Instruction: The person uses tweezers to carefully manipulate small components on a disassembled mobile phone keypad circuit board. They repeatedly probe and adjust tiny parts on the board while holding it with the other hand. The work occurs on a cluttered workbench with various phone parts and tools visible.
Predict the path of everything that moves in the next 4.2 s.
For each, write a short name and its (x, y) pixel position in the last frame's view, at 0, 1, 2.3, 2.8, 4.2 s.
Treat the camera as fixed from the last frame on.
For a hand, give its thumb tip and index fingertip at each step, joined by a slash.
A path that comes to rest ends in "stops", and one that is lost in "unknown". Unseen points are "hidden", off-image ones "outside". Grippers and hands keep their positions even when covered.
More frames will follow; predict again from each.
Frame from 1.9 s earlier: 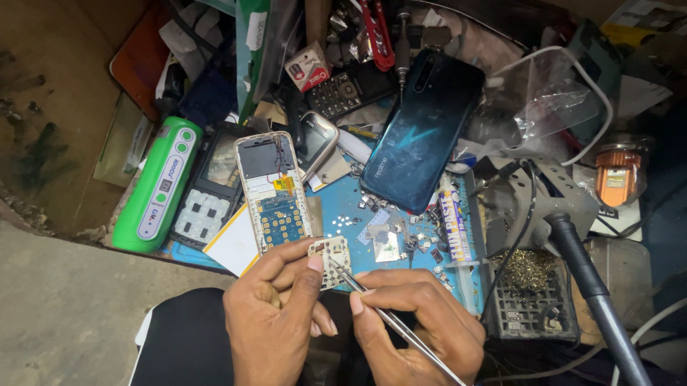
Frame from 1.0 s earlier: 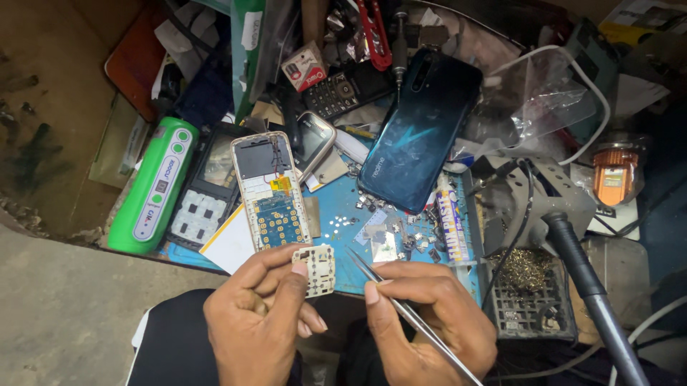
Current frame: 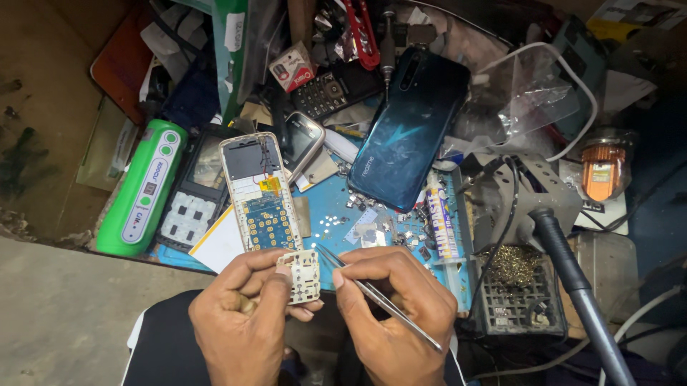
small white phone keypad piece: (298, 277) (299, 276) (310, 268) stops
silver metal tweezers: (379, 298) (376, 299) (414, 320) stops
left hand: (284, 268)/(290, 255) (285, 267)/(291, 255) (301, 266)/(298, 242) stops
right hand: (342, 276)/(350, 271) (339, 278)/(348, 272) (367, 292)/(379, 288) (364, 292)/(375, 288) (364, 291)/(373, 284)

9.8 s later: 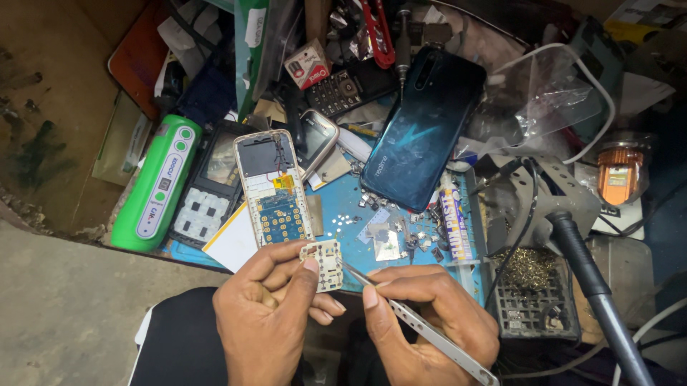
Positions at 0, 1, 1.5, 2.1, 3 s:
small white phone keypad piece: (321, 266) (322, 266) (320, 266) (310, 258) (310, 243)
silver metal tweezers: (423, 327) (423, 328) (430, 325) (413, 315) (437, 263)
left hand: (312, 262)/(311, 242) (313, 263)/(313, 246) (311, 265)/(311, 248) (299, 254)/(300, 237) (300, 243)/(299, 227)
right hand: (373, 290)/(384, 286) (371, 291)/(384, 288) (383, 289)/(397, 286) (368, 281)/(381, 278) (378, 234)/(394, 230)

